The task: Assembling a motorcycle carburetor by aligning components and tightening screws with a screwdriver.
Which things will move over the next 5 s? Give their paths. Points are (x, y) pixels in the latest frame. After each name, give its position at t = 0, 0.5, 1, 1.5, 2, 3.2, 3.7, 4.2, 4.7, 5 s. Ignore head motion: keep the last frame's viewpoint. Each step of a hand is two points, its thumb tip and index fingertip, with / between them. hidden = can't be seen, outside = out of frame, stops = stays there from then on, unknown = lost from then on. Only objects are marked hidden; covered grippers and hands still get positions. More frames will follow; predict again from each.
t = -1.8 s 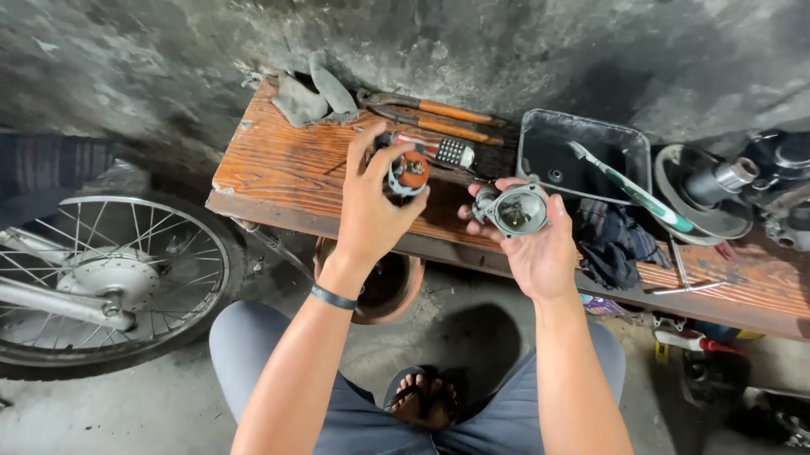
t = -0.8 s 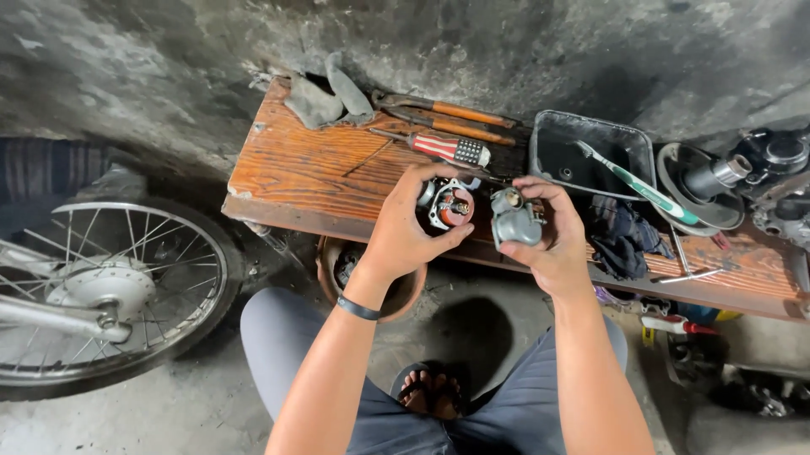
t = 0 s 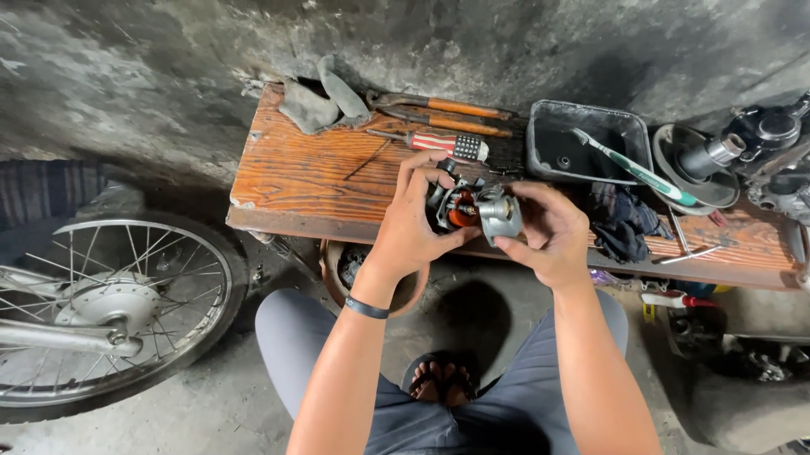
gray metal carburetor float bowl: (499, 215) (511, 206) (481, 211) (481, 211) (465, 212) (467, 205) stops
left hand: (475, 228)/(449, 187) (475, 228)/(442, 183) (468, 234)/(443, 194) (472, 230)/(444, 191) (470, 232)/(445, 189) (473, 228)/(459, 169) (465, 232)/(458, 169) (465, 230)/(460, 161) (459, 234)/(458, 157) (464, 232)/(453, 159)
right hand: (492, 244)/(515, 190) (503, 229)/(541, 183) (470, 227)/(505, 187) (466, 229)/(505, 186) (469, 239)/(486, 184) (491, 221)/(497, 193) (481, 229)/(495, 194) (472, 241)/(496, 192) (468, 234)/(496, 193) (467, 234)/(499, 194)

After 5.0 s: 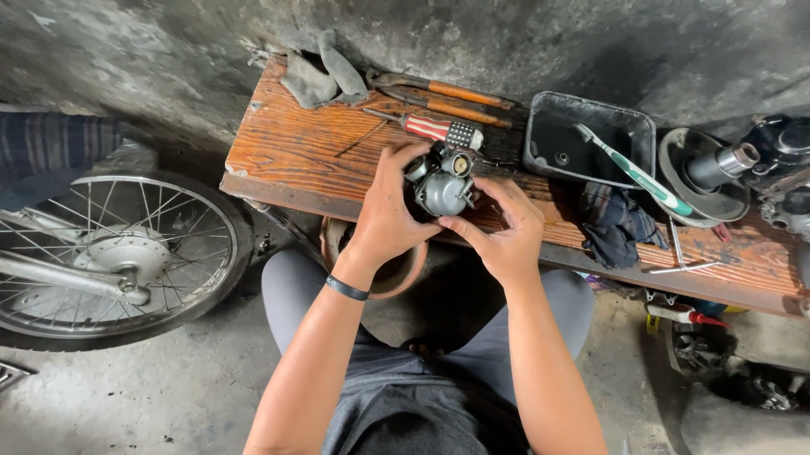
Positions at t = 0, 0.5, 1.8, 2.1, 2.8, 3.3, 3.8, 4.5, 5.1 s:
carburetor body with orange float: (428, 176) (427, 174) (417, 183) (418, 179) (419, 176) (426, 161) (427, 166) (415, 165) (412, 165)
gray metal carburetor float bowl: (445, 191) (444, 190) (427, 199) (429, 197) (425, 196) (437, 178) (432, 185) (424, 182) (421, 182)
screwdriver with American flag handle: (440, 131) (440, 131) (440, 131) (440, 131) (440, 131) (440, 131) (440, 131) (437, 128) (443, 114)
left hand: (439, 216)/(431, 139) (447, 212)/(425, 152) (439, 217)/(413, 179) (441, 217)/(415, 177) (434, 211)/(403, 176) (442, 201)/(417, 158) (437, 204)/(414, 163) (431, 199)/(401, 163) (430, 199)/(398, 164)
right hand: (440, 218)/(476, 180) (440, 220)/(473, 182) (445, 210)/(455, 200) (449, 206)/(456, 202) (500, 191)/(501, 190) (530, 192)/(527, 193) (512, 197)/(512, 198) (484, 148)/(475, 133) (503, 176)/(500, 175)

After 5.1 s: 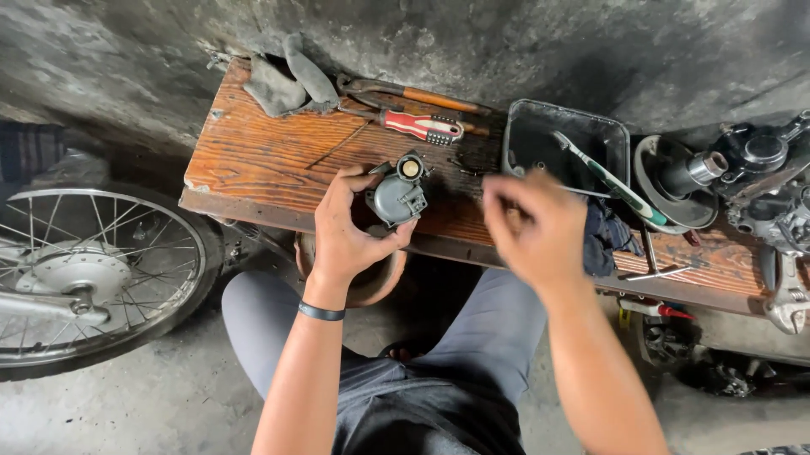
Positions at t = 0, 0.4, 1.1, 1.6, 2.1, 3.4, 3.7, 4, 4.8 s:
right hand: (483, 192)/(480, 191) (476, 220)/(479, 217) (476, 209)/(477, 208) (461, 166)/(458, 162) (451, 167)/(455, 157) (450, 216)/(448, 211) (461, 204)/(461, 200) (461, 205)/(456, 206) (470, 188)/(473, 184)

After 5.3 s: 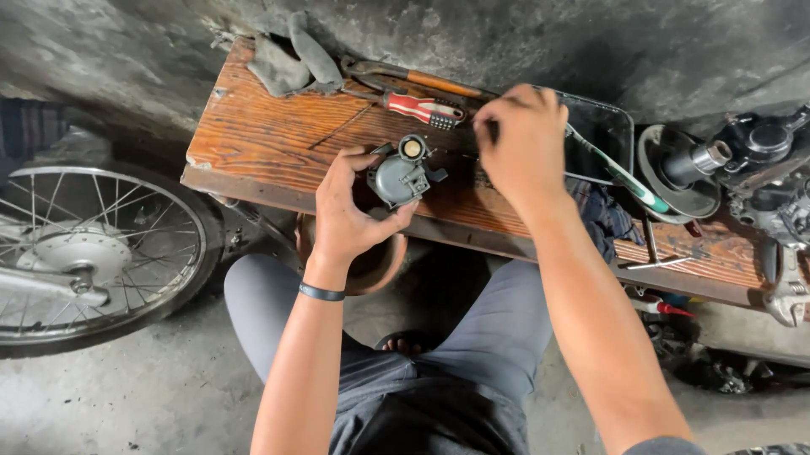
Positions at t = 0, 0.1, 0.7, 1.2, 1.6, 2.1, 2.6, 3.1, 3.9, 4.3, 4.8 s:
right hand: (481, 127)/(480, 126) (494, 125)/(494, 122) (458, 196)/(465, 189) (458, 193)/(458, 187) (457, 196)/(457, 194) (454, 195)/(456, 193) (434, 196)/(443, 189) (427, 196)/(432, 189) (434, 193)/(437, 187) (428, 198)/(437, 197) (434, 200)/(437, 199)

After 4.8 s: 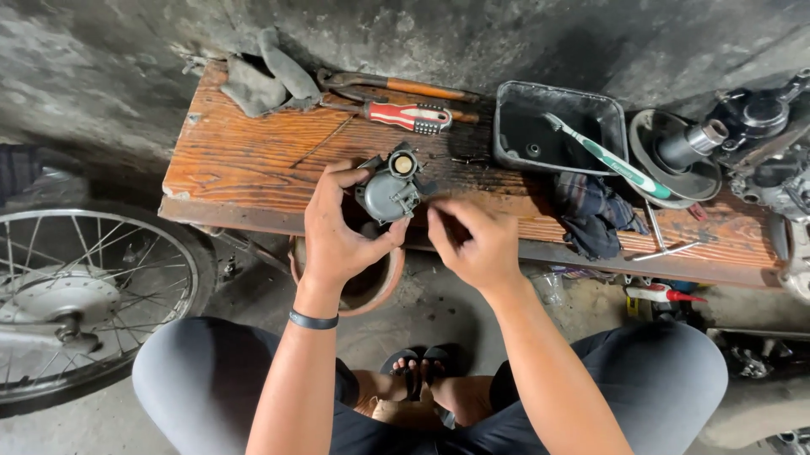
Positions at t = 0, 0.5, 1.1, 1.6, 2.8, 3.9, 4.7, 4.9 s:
right hand: (425, 209)/(429, 208) (472, 177)/(467, 150) (467, 167)/(471, 154) (467, 174)/(461, 165) (454, 165)/(457, 156) (456, 176)/(453, 167) (446, 176)/(444, 159) (449, 169)/(444, 148)

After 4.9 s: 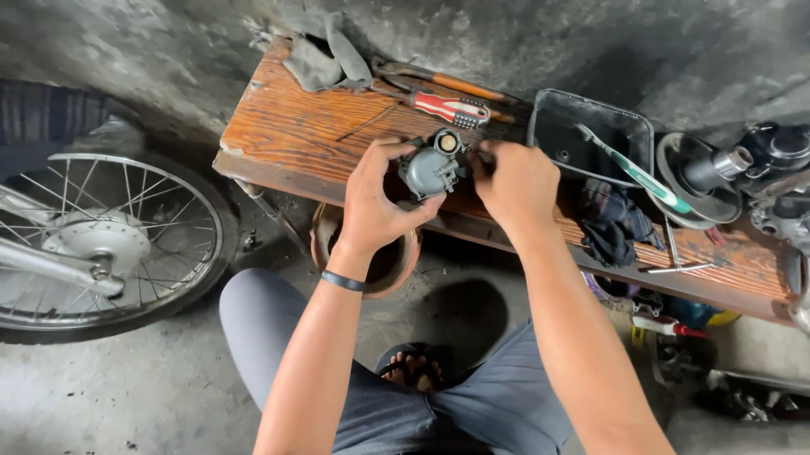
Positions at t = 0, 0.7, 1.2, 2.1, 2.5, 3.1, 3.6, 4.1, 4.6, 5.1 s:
carburetor body with orange float: (421, 155) (420, 154) (420, 154) (423, 155) (443, 158) (434, 176) (428, 181) (431, 180) (440, 170) (433, 163)
gray metal carburetor float bowl: (432, 171) (430, 169) (430, 168) (432, 170) (450, 175) (454, 180) (455, 178) (451, 179) (460, 176) (446, 175)
left hand: (439, 192)/(411, 150) (439, 193)/(409, 148) (440, 192)/(408, 151) (440, 192)/(411, 150) (456, 199)/(435, 152) (457, 205)/(447, 154) (459, 207)/(445, 153) (459, 206)/(444, 156) (456, 201)/(443, 158) (452, 196)/(423, 157)
right hand: (483, 165)/(481, 146) (502, 153)/(497, 149) (494, 176)/(501, 154) (487, 175)/(488, 170) (505, 163)/(501, 161) (458, 164)/(459, 170) (459, 162)/(456, 168) (447, 164)/(448, 174) (494, 98)/(485, 89) (469, 116)/(467, 88)

